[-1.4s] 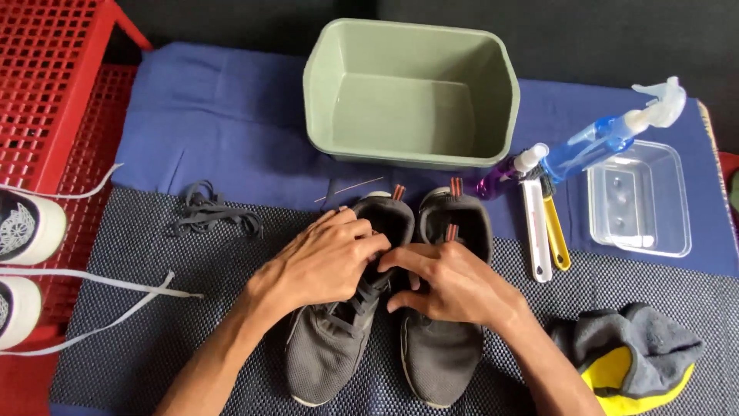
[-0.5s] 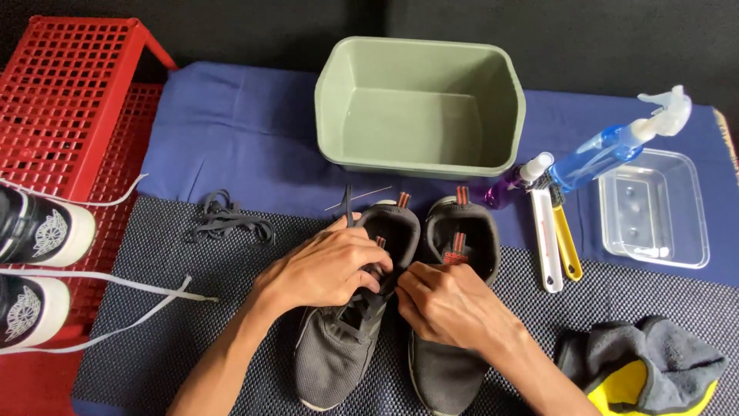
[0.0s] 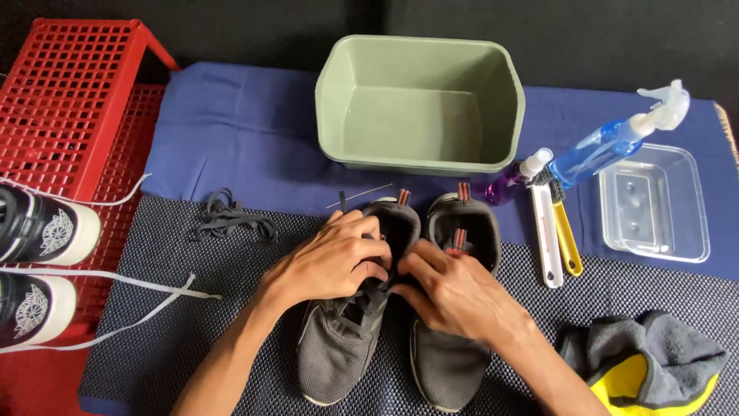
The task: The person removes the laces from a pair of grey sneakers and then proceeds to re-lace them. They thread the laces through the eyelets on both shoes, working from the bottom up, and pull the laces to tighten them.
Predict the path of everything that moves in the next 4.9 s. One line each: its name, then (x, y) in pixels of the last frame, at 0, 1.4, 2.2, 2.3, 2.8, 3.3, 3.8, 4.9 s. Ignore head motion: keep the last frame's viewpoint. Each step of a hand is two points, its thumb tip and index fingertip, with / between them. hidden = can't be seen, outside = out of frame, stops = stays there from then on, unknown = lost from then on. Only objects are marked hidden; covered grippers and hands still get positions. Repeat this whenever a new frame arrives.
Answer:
left hand: (385, 277)/(382, 271) (391, 276)/(390, 270) (383, 260)/(391, 257) (382, 259)/(390, 256) (386, 250)/(384, 254) (386, 251)/(388, 253) (386, 258)/(393, 256) (388, 277)/(381, 277)
right hand: (393, 286)/(403, 270) (396, 290)/(395, 276) (404, 271)/(402, 274) (404, 271)/(402, 274) (405, 268)/(408, 277) (410, 271)/(400, 273) (405, 277)/(402, 276) (372, 304)/(388, 280)

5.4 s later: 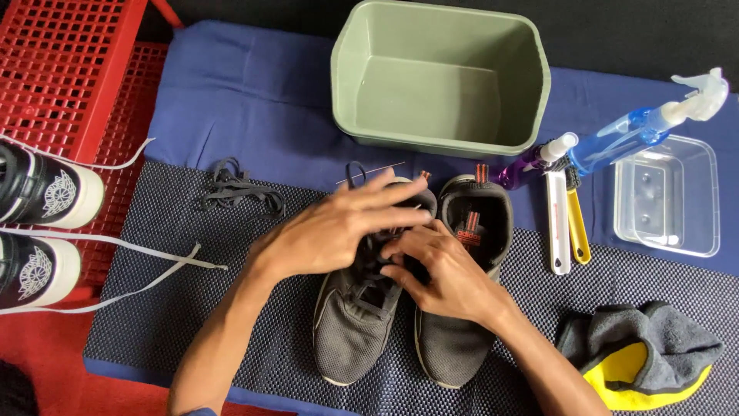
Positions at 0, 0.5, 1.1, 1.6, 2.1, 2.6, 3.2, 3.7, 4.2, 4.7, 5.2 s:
grey sneaker: (368, 281) (368, 282) (371, 284) (376, 280) (380, 280) (379, 281) (383, 281) (384, 281) (382, 280) stops
dark grey shoelace: (372, 270) (372, 271) (379, 280) (383, 275) (389, 278) (392, 278) (397, 271) (394, 280) (388, 278) (387, 275) (387, 272)
left hand: (360, 227)/(430, 223) (362, 241)/(371, 239) (371, 242)/(372, 250) (366, 235)/(370, 245) (370, 239)/(373, 252) (371, 242)/(372, 253) (370, 239)/(372, 253) (370, 239)/(374, 253) (370, 253)/(394, 241) (370, 244)/(385, 245) (375, 244)/(377, 246)
right hand: (384, 275)/(387, 263) (394, 261)/(384, 254) (388, 262)/(387, 258) (410, 245)/(409, 219) (397, 254)/(397, 252) (413, 247)/(406, 228) (461, 233)/(463, 229) (395, 254)/(396, 250) (397, 246)/(399, 243) (395, 247)/(392, 243) (400, 243)/(394, 236)

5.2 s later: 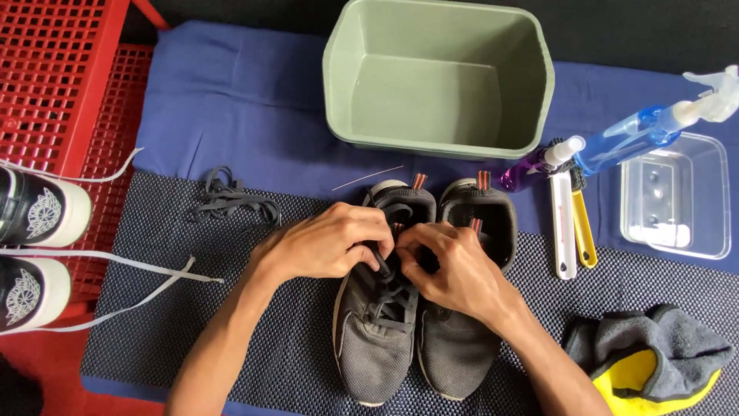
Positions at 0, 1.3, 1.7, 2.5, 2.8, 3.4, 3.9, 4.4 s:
grey sneaker: (380, 292) (378, 296) (377, 296) (371, 299) (360, 290) stops
left hand: (375, 257)/(378, 261) (368, 253)/(370, 261) (352, 256)/(366, 264) (371, 293)/(370, 298) (381, 283)/(364, 289) (363, 258)/(364, 247) (367, 250)/(367, 247) (382, 281)/(385, 262)
right hand: (402, 257)/(395, 250) (402, 253)/(410, 254) (421, 231)/(428, 227) (408, 268)/(413, 271) (396, 283)/(403, 280) (411, 272)/(405, 273) (410, 271)/(407, 269) (416, 269)/(410, 280)

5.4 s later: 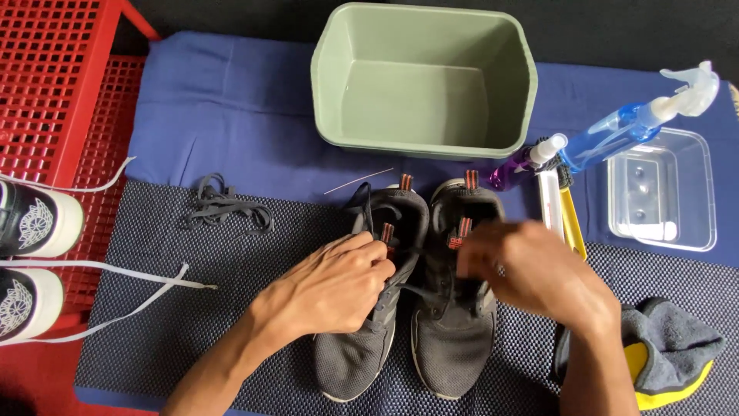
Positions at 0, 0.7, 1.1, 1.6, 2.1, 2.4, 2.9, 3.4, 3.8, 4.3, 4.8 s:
dark grey shoelace: (398, 287) (375, 281) (381, 309) (381, 297) (386, 303) (380, 298) (384, 299) (386, 298) (388, 298) (382, 295) (377, 298)
left hand: (366, 281)/(370, 287) (337, 225)/(332, 231) (389, 282)/(407, 260) (372, 268)/(369, 271) (399, 282)/(410, 252) (387, 264)/(392, 260) (397, 276)/(404, 264) (401, 286)/(395, 266) (399, 281)/(390, 279) (380, 268)/(378, 277) (380, 256)/(378, 266)
right hand: (476, 262)/(467, 275) (412, 280)/(408, 281) (425, 266)/(404, 281) (424, 263)/(412, 284) (436, 263)/(405, 278) (444, 260)/(402, 275) (415, 298)/(406, 280) (412, 295)/(400, 276) (406, 288)/(402, 271) (411, 283)/(401, 278) (405, 283)/(406, 283)

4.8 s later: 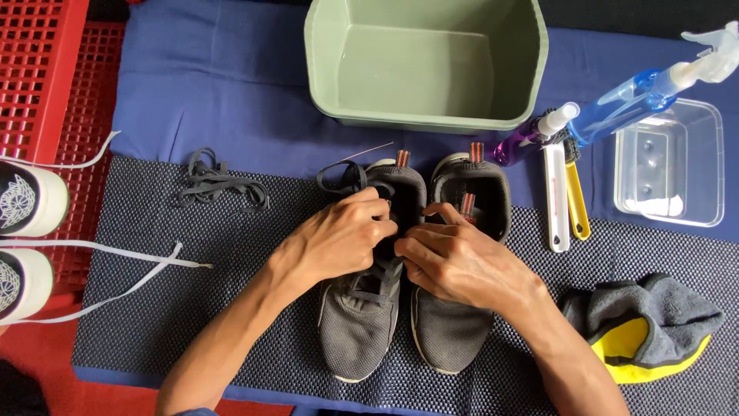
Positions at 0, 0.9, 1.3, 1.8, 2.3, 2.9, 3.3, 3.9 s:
dark grey shoelace: (376, 275) (379, 272) (366, 276) (365, 276) (314, 261) (363, 263) stops
left hand: (380, 232)/(377, 243) (395, 221)/(427, 204) (354, 261)/(363, 238) (344, 259)/(356, 271) (200, 298)/(195, 311) (354, 236)/(355, 245) (354, 232)/(353, 249) (336, 234)/(360, 240)
right hand: (405, 260)/(407, 260) (406, 270)/(403, 256) (371, 260)/(376, 238) (379, 270)/(384, 259) (369, 260)/(374, 248) (387, 254)/(383, 246) (376, 255)/(380, 241) (376, 270)/(381, 233)

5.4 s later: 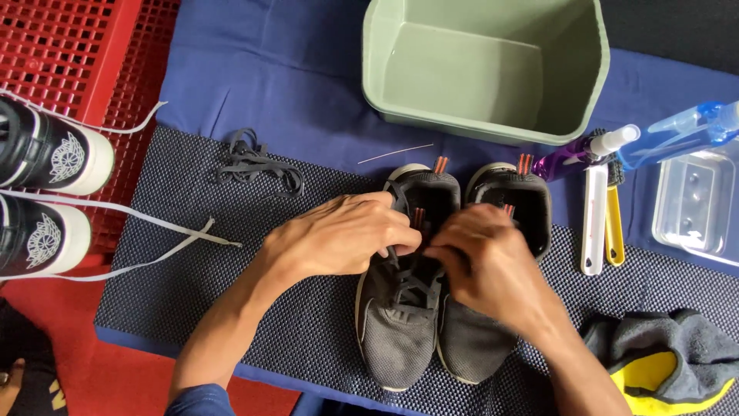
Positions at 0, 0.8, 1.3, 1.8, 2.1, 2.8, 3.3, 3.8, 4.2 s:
left hand: (368, 240)/(388, 256) (376, 246)/(385, 256) (379, 277)/(396, 260) (388, 262)/(393, 260) (387, 255)/(400, 257) (384, 252)/(403, 263) (400, 255)/(404, 261) (387, 251)/(411, 249) (386, 253)/(411, 252)
right hand: (429, 249)/(425, 252) (433, 253)/(432, 253) (412, 265)/(417, 246) (417, 255)/(413, 250) (421, 257)/(422, 257) (425, 258)/(422, 252) (429, 254)/(429, 255) (436, 251)/(441, 254) (430, 251)/(429, 245)

